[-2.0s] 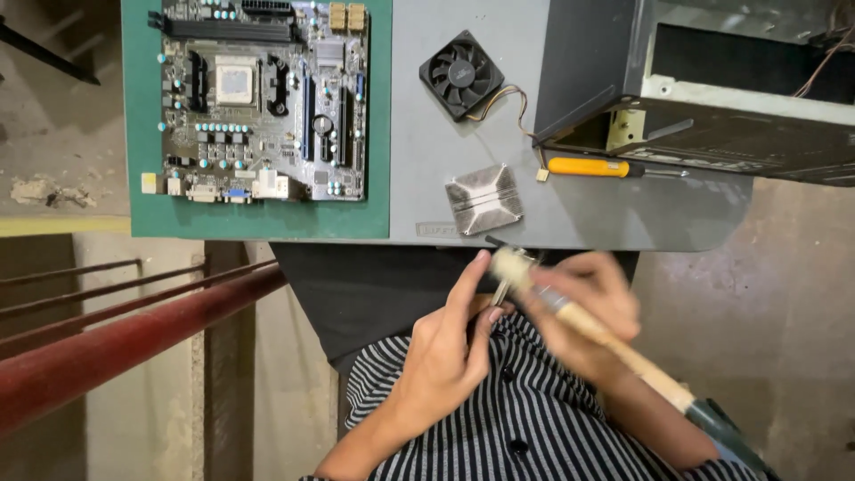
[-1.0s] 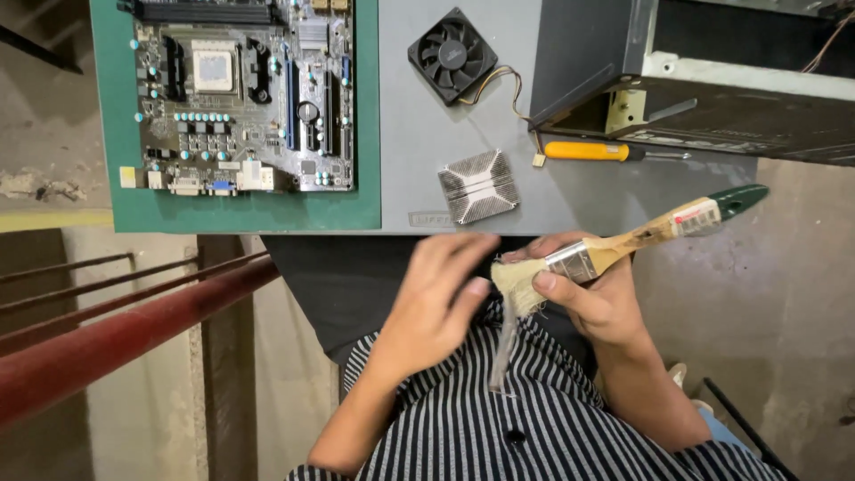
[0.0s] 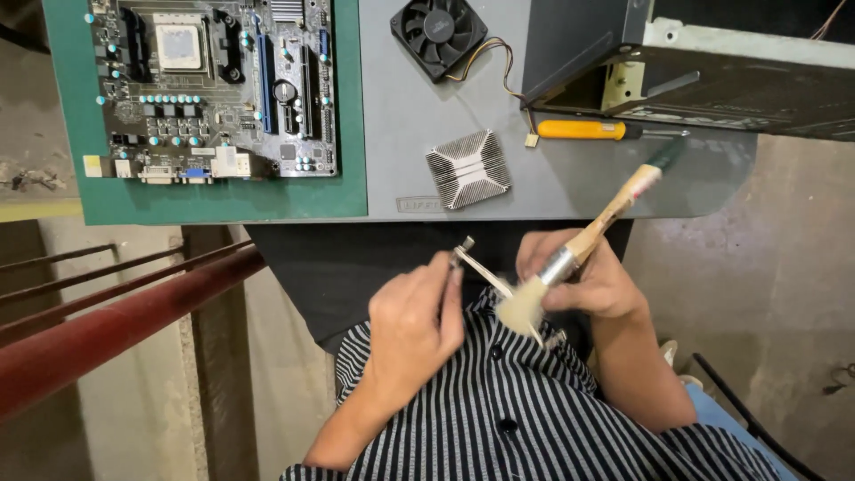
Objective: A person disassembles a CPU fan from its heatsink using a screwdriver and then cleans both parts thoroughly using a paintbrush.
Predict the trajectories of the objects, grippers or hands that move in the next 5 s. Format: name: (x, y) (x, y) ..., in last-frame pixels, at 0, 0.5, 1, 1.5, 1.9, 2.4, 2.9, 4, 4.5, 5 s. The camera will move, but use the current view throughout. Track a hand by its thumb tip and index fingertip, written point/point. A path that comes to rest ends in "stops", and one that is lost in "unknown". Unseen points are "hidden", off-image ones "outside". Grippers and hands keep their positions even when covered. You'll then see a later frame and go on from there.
wooden paintbrush with green-tipped handle: (588, 238) (611, 231) (615, 224) (692, 248) (657, 295) (671, 281) (610, 322) (615, 281) (682, 244) (659, 244)
metal heatsink retention clip: (502, 287) (534, 311) (542, 302) (513, 263) (534, 251) (512, 256) (481, 246) (484, 261) (491, 264) (501, 278)
left hand: (458, 269)/(454, 250) (476, 299)/(486, 269) (492, 286)/(494, 266) (458, 278)/(446, 216) (487, 307)/(489, 257) (488, 283)/(484, 294) (471, 280)/(470, 308) (474, 285)/(467, 310) (480, 292)/(466, 310) (496, 302)/(471, 311)
right hand: (544, 305)/(537, 278) (533, 289)/(531, 271) (533, 276)/(534, 258) (638, 273)/(642, 240) (548, 303)/(540, 268) (562, 263)/(568, 244) (505, 289)/(511, 273) (522, 231)/(526, 216) (568, 203)/(583, 197) (536, 247)/(568, 212)

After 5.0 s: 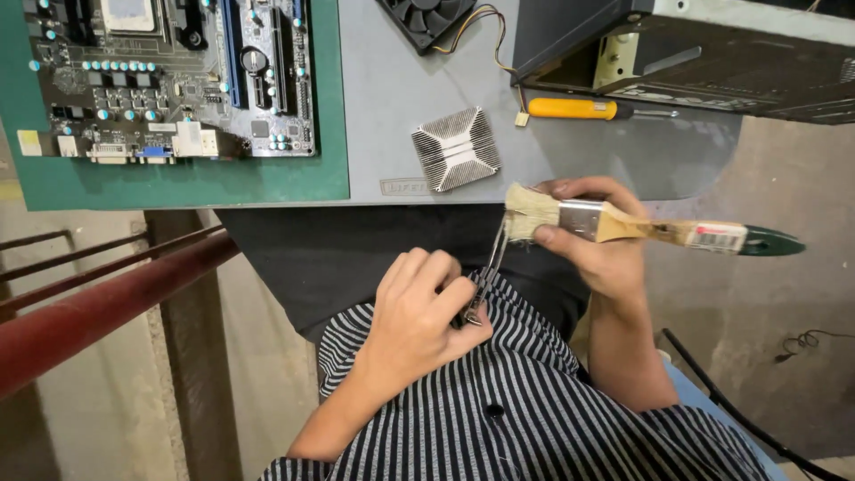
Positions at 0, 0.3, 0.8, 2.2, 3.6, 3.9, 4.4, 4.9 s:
wooden paintbrush with green-tipped handle: (652, 230) (624, 241) (619, 234) (619, 294) (597, 425) (591, 449) (695, 415) (695, 452)
metal heatsink retention clip: (492, 267) (492, 308) (479, 272) (452, 261) (434, 293) (428, 285) (435, 301) (441, 318)
left hand: (487, 292)/(461, 303) (483, 326)/(462, 332) (477, 291)/(485, 272) (457, 275)/(459, 265) (423, 298)/(432, 274) (407, 290)/(422, 276) (416, 294)/(436, 296) (428, 310)/(439, 308)
right hand: (526, 234)/(559, 197) (512, 223)/(548, 201) (533, 217)/(548, 202) (516, 236)/(526, 234) (532, 338)/(550, 339) (512, 366)/(519, 368) (633, 316)/(636, 332) (588, 390)/(584, 356)

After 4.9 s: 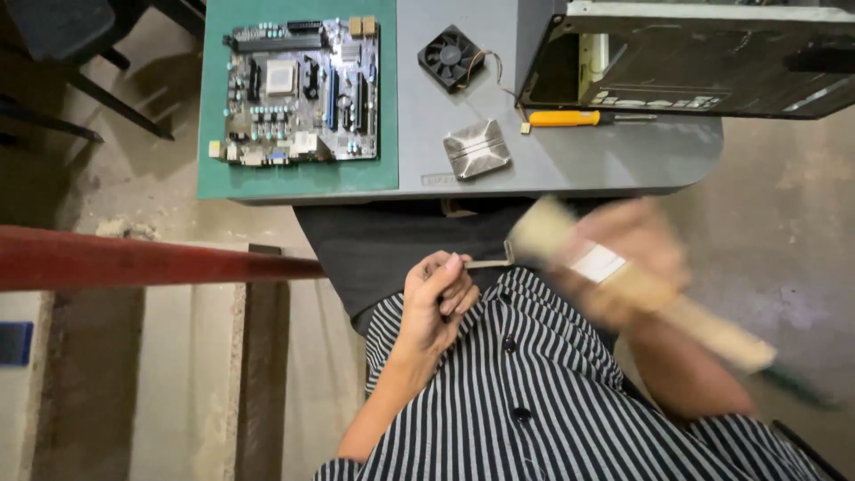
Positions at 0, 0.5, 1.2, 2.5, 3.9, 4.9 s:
wooden paintbrush with green-tipped handle: (665, 305) (623, 265) (682, 178) (550, 148) (561, 145) (569, 140)
metal heatsink retention clip: (468, 265) (409, 136) (429, 124) stops
square finned aluminium heatsink: (477, 148) (477, 148) (481, 143) (503, 181) stops
left hand: (457, 255)/(466, 258) (408, 147)/(409, 144) (491, 187)/(460, 130) (528, 220)/(490, 148) stops
right hand: (566, 258)/(567, 247) (542, 238)/(541, 225) (625, 186)/(629, 174) (527, 151)/(526, 149) (540, 148)/(544, 143) (551, 142)/(553, 139)

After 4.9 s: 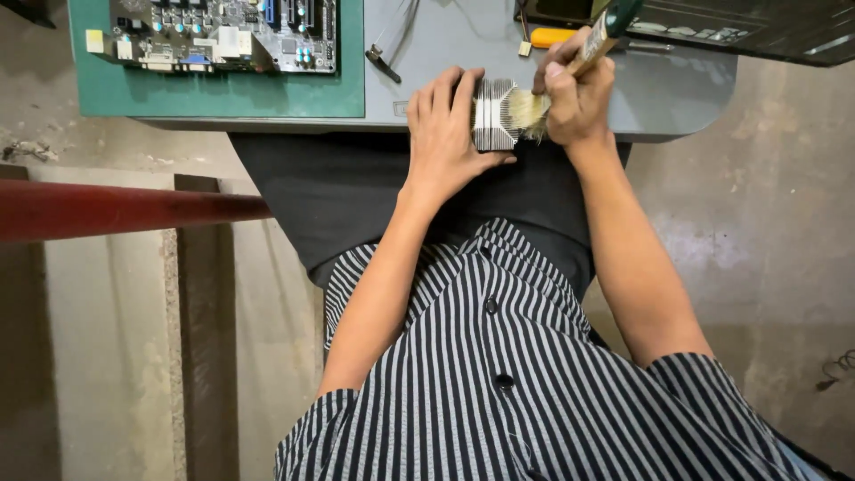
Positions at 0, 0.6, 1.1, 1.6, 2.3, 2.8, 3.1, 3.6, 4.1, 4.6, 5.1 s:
wooden paintbrush with green-tipped handle: (574, 67) (600, 70) (578, 73) (689, 109) (618, 140) (615, 148) (622, 155) (636, 146) (676, 200) (565, 203) (568, 231)
square finned aluminium heatsink: (489, 114) (489, 115) (490, 114) (495, 107) (494, 104) (493, 106) (496, 108) (494, 109) (475, 206) (463, 191) (465, 199)
left hand: (508, 161)/(477, 72) (510, 161)/(477, 73) (509, 161)/(477, 74) (535, 154)/(478, 67) (510, 150)/(479, 100) (490, 142)/(480, 99) (486, 140)/(483, 101) (518, 145)/(453, 73) (443, 247)/(466, 141) (427, 163)/(460, 134) (436, 167)/(464, 138)
right hand: (553, 68)/(556, 65) (571, 74)/(575, 61) (564, 74)/(564, 54) (659, 84)/(664, 75) (581, 122)/(575, 134) (582, 126)/(573, 136) (580, 130)/(573, 141) (603, 120)/(598, 122) (627, 186)/(652, 142) (536, 208)/(529, 201) (514, 245)/(509, 232)

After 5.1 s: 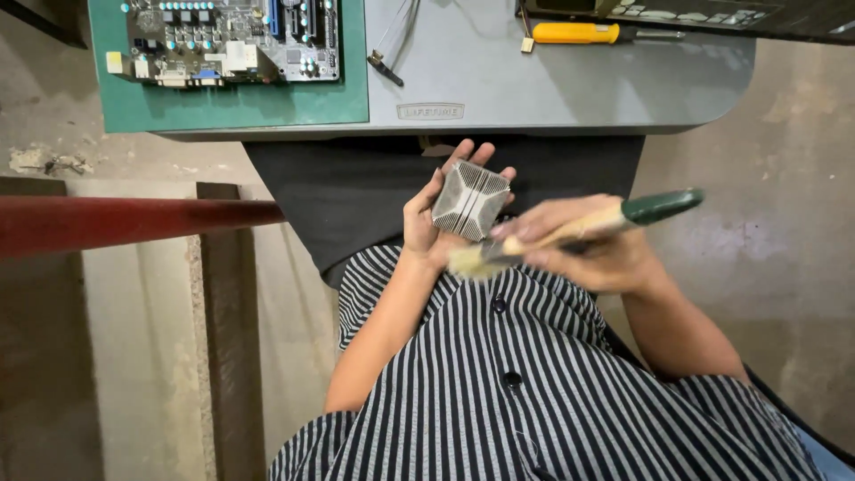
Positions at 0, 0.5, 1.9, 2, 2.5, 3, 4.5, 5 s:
wooden paintbrush with green-tipped handle: (568, 232) (514, 273) (527, 216) (511, 224) (527, 214) (656, 194) (581, 235) (566, 228)
left hand: (441, 170)/(468, 140) (443, 168)/(475, 135) (436, 169)/(464, 130) (445, 176)/(472, 135) (427, 175)/(481, 147) (415, 162)/(471, 136) (442, 167)/(503, 157) (436, 171)/(493, 159)
right hand: (514, 247)/(508, 235) (478, 275)/(475, 261) (499, 239)/(508, 167) (474, 261)/(498, 150) (491, 264)/(493, 147) (674, 189)/(604, 179) (539, 235)/(535, 211) (531, 238)/(525, 215)

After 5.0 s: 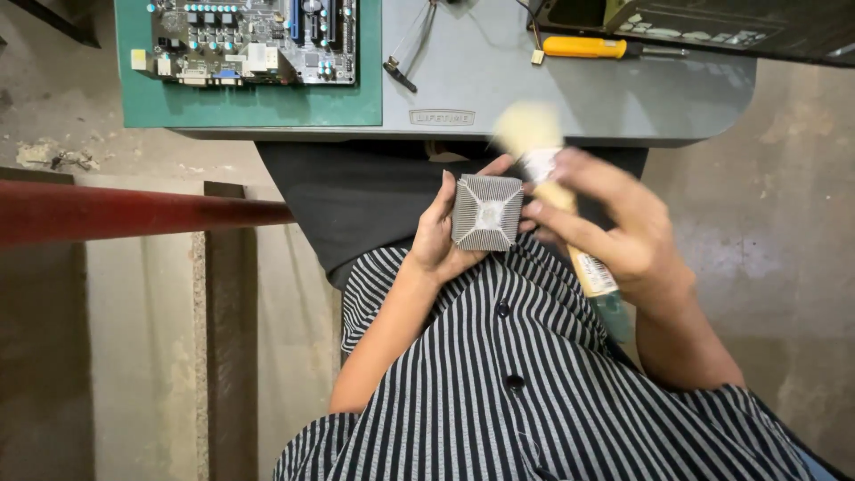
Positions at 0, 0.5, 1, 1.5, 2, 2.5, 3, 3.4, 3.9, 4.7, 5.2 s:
wooden paintbrush with green-tipped handle: (572, 230) (574, 217) (691, 165) (594, 182) (580, 206) (656, 248) (653, 232) (607, 258) (562, 204) (621, 232) (603, 241)
square finned aluminium heatsink: (486, 212) (484, 212) (483, 207) (478, 209) (479, 210) (467, 205) (455, 200) (464, 206) (478, 209) (470, 207) (466, 205)
left hand: (443, 173)/(500, 163) (445, 171)/(499, 151) (464, 179)/(495, 176) (465, 174)/(476, 172) (481, 178)/(480, 172) (467, 181)/(462, 171) (452, 170)/(448, 162) (463, 175)/(457, 166) (476, 180)/(471, 168) (468, 175)/(462, 165) (463, 173)/(457, 162)
right hand: (537, 238)/(532, 216) (539, 226)/(530, 205) (640, 183)/(683, 156) (537, 181)/(568, 175) (536, 194)/(560, 206) (577, 212)/(604, 235) (574, 218)/(600, 215) (551, 231)/(566, 240) (537, 209)/(547, 215) (598, 246)/(576, 210) (573, 255)/(564, 217)

